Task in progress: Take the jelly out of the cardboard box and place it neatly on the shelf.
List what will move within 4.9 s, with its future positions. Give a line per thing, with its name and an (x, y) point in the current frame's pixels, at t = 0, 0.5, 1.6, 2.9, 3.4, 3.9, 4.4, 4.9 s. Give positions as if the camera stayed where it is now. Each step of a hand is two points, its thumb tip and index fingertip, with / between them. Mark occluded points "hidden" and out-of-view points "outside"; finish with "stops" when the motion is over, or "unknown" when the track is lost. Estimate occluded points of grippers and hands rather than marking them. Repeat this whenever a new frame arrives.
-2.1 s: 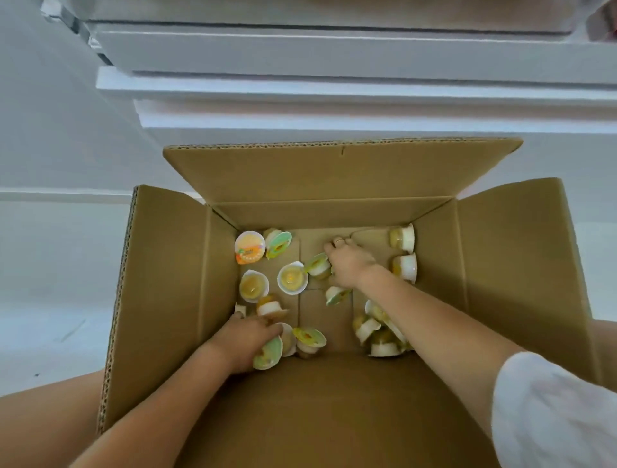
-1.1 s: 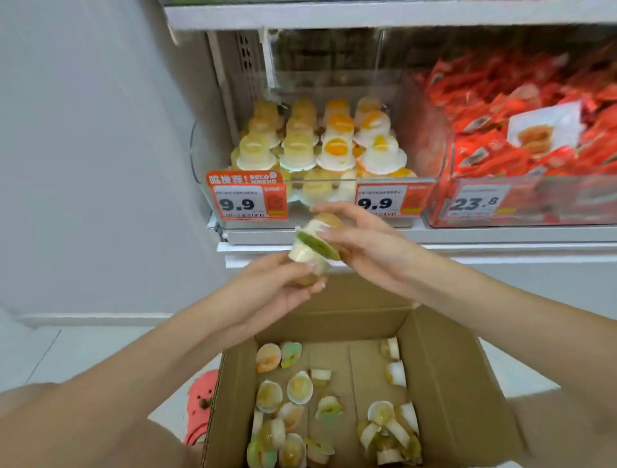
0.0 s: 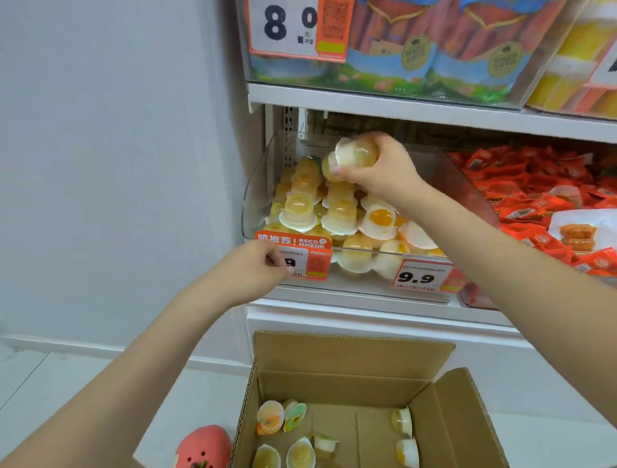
yellow jelly cup with green lid: (357, 152) (321, 161) hidden (328, 163) stops
yellow jelly cup with green lid: hidden hidden outside (373, 330) (378, 319) (360, 252) hidden hidden
yellow jelly cup with green lid: hidden hidden outside (395, 300) (395, 292) (393, 240) (325, 171) (319, 183)
left hand: (296, 267)/(289, 273) (298, 270)/(285, 270) outside/(346, 462) (382, 302)/(396, 308) (408, 311)/(411, 301) (381, 256)/(382, 261) (320, 272)/(300, 256) (325, 271)/(301, 253)
right hand: (329, 170)/(353, 140) (319, 186)/(318, 148) outside (388, 317)/(382, 279) (388, 317)/(373, 261) (364, 264)/(370, 221) (315, 196)/(321, 152) (323, 211)/(308, 172)

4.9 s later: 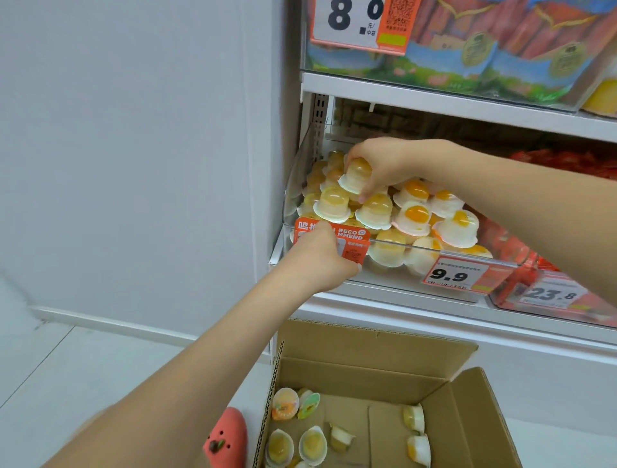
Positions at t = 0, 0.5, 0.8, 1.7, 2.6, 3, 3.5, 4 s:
yellow jelly cup with green lid: (340, 437) (340, 437) (340, 437) (354, 429) (393, 352) (347, 361) (351, 370) (430, 346)
yellow jelly cup with green lid: outside outside outside outside outside outside (389, 395) (460, 337)
orange and white jelly cup: outside outside outside (409, 467) (437, 421) (341, 434) stops
left hand: (364, 261)/(339, 242) (327, 289)/(326, 270) (321, 401)/(333, 393) (364, 445)/(345, 424) (408, 385)/(390, 332) (355, 395)/(349, 348) (358, 404)/(355, 355) (459, 371)/(441, 330)
right hand: (358, 204)/(345, 165) (399, 264)/(386, 250) (432, 445)/(409, 430) outside (429, 406)/(425, 424) outside/(381, 448) (387, 383)/(376, 385) (452, 334)/(431, 324)

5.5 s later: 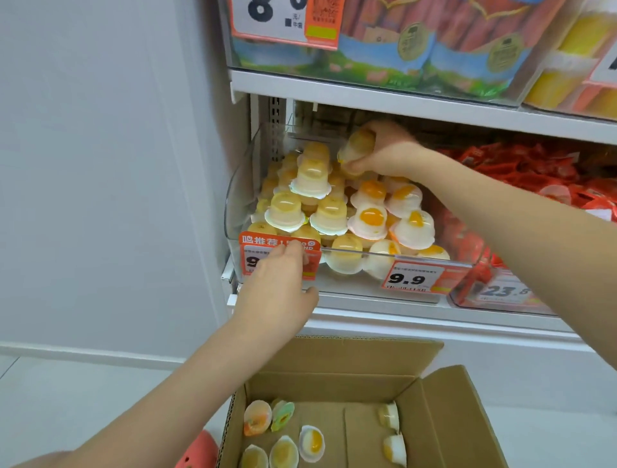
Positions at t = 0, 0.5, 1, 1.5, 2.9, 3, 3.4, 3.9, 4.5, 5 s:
yellow jelly cup with green lid: (360, 145) (352, 164) stops
yellow jelly cup with green lid: outside outside outside hidden (416, 342) (426, 340) (409, 274) (358, 195) hidden hidden
yellow jelly cup with green lid: outside outside outside outside (435, 310) (437, 308) (435, 254) (363, 171) (353, 181) (355, 184)
left hand: (314, 282)/(306, 259) (314, 281)/(308, 253) (276, 458)/(289, 442) outside (408, 292)/(443, 308) (423, 288)/(452, 308) (390, 255)/(409, 280) (324, 303)/(324, 302) (334, 328)/(336, 327) (301, 421)/(309, 419)
right hand: (343, 168)/(357, 133) (347, 182)/(351, 144) (391, 433)/(364, 424) outside (438, 325)/(420, 283) (439, 323)/(417, 278) (406, 276)/(411, 233) (347, 189)/(357, 152) (345, 201)/(354, 159) (388, 399)/(384, 384)

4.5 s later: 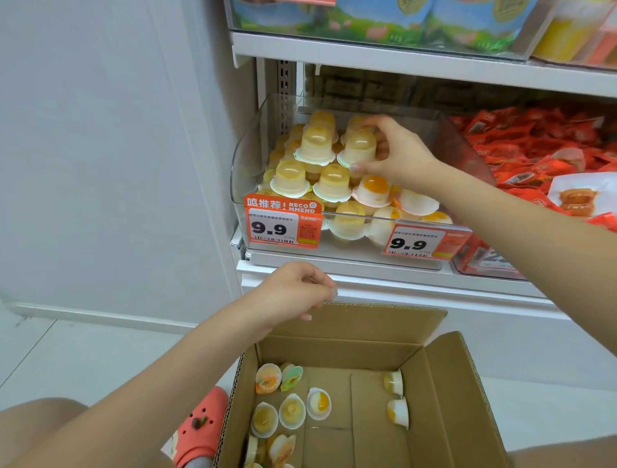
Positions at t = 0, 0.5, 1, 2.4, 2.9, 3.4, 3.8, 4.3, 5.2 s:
orange and white jelly cup: (281, 449) (281, 449) hidden (382, 300) (384, 305) (413, 240) (399, 132) hidden hidden
orange and white jelly cup: (397, 412) (397, 412) hidden (406, 279) (416, 284) (448, 228) (415, 112) (398, 133) hidden
left hand: (334, 287)/(336, 287) (306, 378)/(314, 377) (282, 452)/(303, 433) (425, 323)/(406, 260) (428, 323)/(403, 257) (390, 266)/(382, 219) (307, 234)/(321, 225) (302, 231)/(320, 223) (286, 366)/(294, 358)
right hand: (349, 168)/(359, 126) (387, 358)/(384, 345) (402, 425)/(381, 401) (401, 292)/(406, 255) (412, 298)/(407, 262) (422, 242)/(434, 211) (392, 127)/(413, 97) (391, 156)/(391, 122) (388, 397)/(367, 370)

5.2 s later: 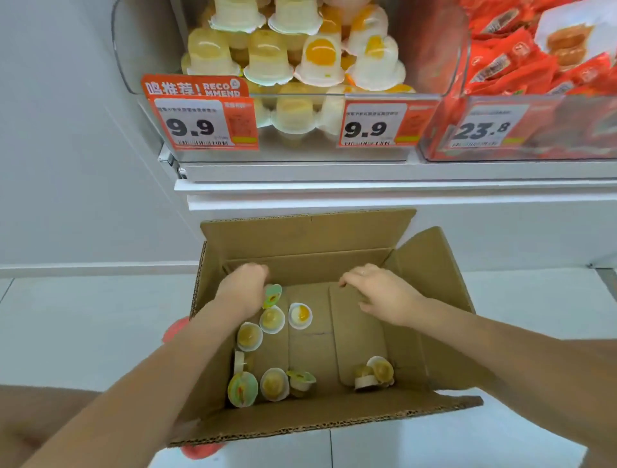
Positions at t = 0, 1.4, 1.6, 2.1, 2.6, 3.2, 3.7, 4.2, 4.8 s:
orange and white jelly cup: (300, 316) (321, 305) (325, 269) (358, 168) (380, 160) outside (353, 7) stops
orange and white jelly cup: hidden (262, 279) (282, 258) (320, 198) (337, 183) outside hidden hidden hidden
left hand: (255, 285)/(264, 278) (273, 282)/(258, 273) (295, 232)/(297, 245) (330, 143)/(368, 164) (377, 125)/(385, 150) (277, 103)/(282, 130) (267, 119)/(271, 128) (280, 132)/(283, 138) (294, 256)/(299, 258)
right hand: (360, 299)/(338, 278) (314, 299)/(316, 291) (317, 257)/(313, 253) (351, 190)/(348, 133) (361, 205)/(349, 122) outside (342, 46)/outside (367, 83)/(388, 8) (369, 224)/(363, 217)

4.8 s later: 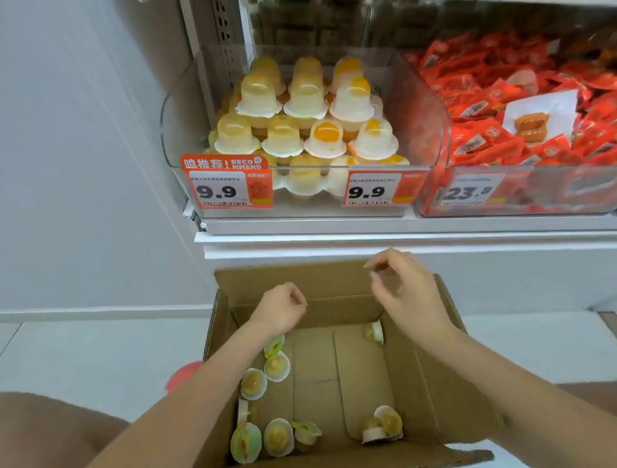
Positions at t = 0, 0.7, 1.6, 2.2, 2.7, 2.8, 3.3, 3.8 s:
yellow jelly cup with green lid: (253, 383) hidden (303, 280) (330, 217) (288, 62) (277, 49) (277, 68) hidden
yellow jelly cup with green lid: (373, 430) (371, 429) (333, 260) (364, 195) (315, 47) (303, 33) (280, 39) (268, 49)
left hand: (301, 302)/(306, 305) (255, 388)/(262, 368) (297, 241)/(332, 271) (337, 171)/(359, 198) (277, 169)/(264, 202) (281, 175)/(267, 200) (282, 181)/(265, 199) (282, 209)/(266, 213)
right hand: (372, 274)/(367, 268) (387, 422)/(357, 416) (321, 290)/(316, 245) (343, 233)/(330, 175) (285, 54)/(315, 40) (269, 41)/(305, 27) (265, 72)/(284, 36) (288, 74)/(287, 28)

